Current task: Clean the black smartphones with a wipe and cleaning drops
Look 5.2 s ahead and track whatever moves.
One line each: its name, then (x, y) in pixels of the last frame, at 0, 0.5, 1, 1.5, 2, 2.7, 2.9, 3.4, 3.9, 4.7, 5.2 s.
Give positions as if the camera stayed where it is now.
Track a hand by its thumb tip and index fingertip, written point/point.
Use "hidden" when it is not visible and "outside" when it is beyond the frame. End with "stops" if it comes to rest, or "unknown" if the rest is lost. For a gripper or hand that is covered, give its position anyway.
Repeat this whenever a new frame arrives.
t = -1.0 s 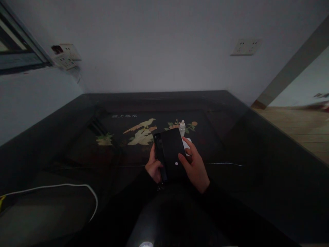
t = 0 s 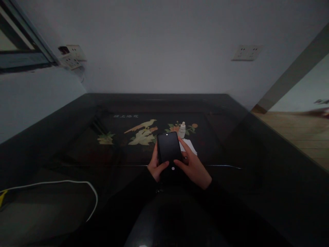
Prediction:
black smartphone: (170, 156) (169, 158) (169, 155) (162, 149) (163, 150) (162, 150) (162, 150) (161, 152) (167, 168) stops
left hand: (170, 161)/(157, 143) (170, 161)/(157, 144) (168, 158)/(157, 141) (161, 152)/(151, 135) (160, 151)/(150, 136) (160, 152)/(150, 136) (161, 153)/(150, 138) (159, 151)/(153, 138) (167, 162)/(166, 145) stops
right hand: (174, 161)/(179, 138) (175, 162)/(181, 138) (174, 159)/(181, 138) (172, 170)/(167, 159) (172, 167)/(167, 163) (171, 167)/(169, 165) (171, 168)/(169, 165) (171, 166)/(171, 166) (186, 151)/(179, 147) (184, 152)/(183, 154) (184, 151)/(181, 150)

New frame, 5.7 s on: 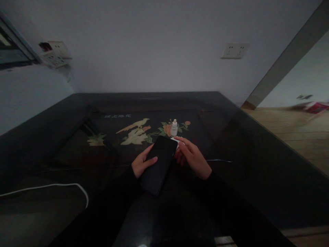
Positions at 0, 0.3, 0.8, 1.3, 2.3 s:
black smartphone: (159, 163) (153, 149) (161, 147) stops
left hand: (157, 156)/(157, 143) (153, 151)/(142, 136) (159, 157)/(152, 144) (159, 163)/(152, 144) (155, 154)/(150, 140)
right hand: (177, 144)/(173, 139) (160, 166)/(162, 149) (166, 156)/(168, 147) (166, 157)/(171, 144) (179, 144)/(176, 145)

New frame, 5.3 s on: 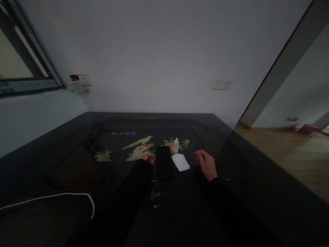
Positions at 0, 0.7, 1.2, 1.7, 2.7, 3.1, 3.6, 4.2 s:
left hand: (155, 160)/(153, 155) (161, 176)/(155, 156) (160, 177)/(156, 156) stops
right hand: (197, 152)/(193, 156) (175, 162)/(171, 158) stops

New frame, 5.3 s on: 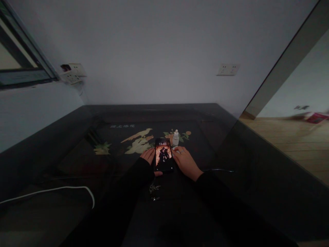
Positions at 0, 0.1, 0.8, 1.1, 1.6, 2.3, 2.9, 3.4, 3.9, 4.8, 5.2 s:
black smartphone: (163, 154) (163, 154) (163, 154) (163, 154) (163, 154) (163, 154) (163, 154) (163, 154) (162, 153) (166, 163) (164, 164)
left hand: (160, 172)/(155, 150) (161, 172)/(155, 150) (161, 172)/(155, 150) (160, 172)/(155, 150) (160, 173)/(155, 150) (159, 173)/(155, 150) (160, 171)/(155, 149) (156, 155)/(155, 149) unknown
right hand: (174, 156)/(170, 151) (174, 156)/(170, 151) (174, 156)/(171, 151) (174, 155)/(170, 151) (174, 155)/(170, 151) (173, 156)/(169, 151) (175, 154)/(170, 151) (177, 156)/(173, 152) (172, 163)/(167, 157) (179, 151)/(177, 146) (178, 153)/(176, 146)

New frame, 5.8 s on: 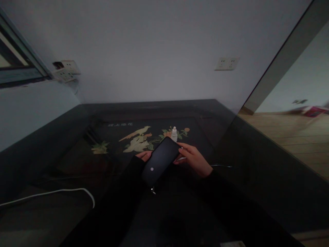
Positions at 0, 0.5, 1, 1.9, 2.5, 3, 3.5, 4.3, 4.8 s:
black smartphone: (161, 160) (158, 153) (157, 156) (157, 156) (155, 156) (154, 157) (155, 160) (156, 160) (155, 164)
right hand: (178, 150)/(172, 144) (175, 156)/(172, 148) (176, 167)/(170, 159) (175, 167)/(168, 156) (174, 167)/(168, 156) (171, 169)/(167, 159) (174, 160)/(168, 158) (176, 161)/(169, 156) (172, 160)/(165, 157)

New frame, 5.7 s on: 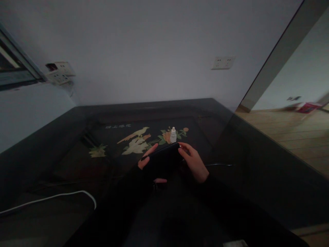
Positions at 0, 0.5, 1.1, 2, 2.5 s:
black smartphone: (162, 160) (163, 162) (163, 156) (170, 153) (161, 162)
black phone case: (161, 150) (161, 150) (154, 146) (151, 153) (136, 151)
left hand: (151, 157)/(155, 145) (156, 159)/(156, 148) (150, 153)/(146, 144) (147, 154)/(147, 147) (133, 151)/(129, 143)
right hand: (179, 149)/(178, 144) (180, 145)/(177, 147) (179, 147)/(179, 144) (179, 149)/(177, 146) (163, 153)/(163, 148)

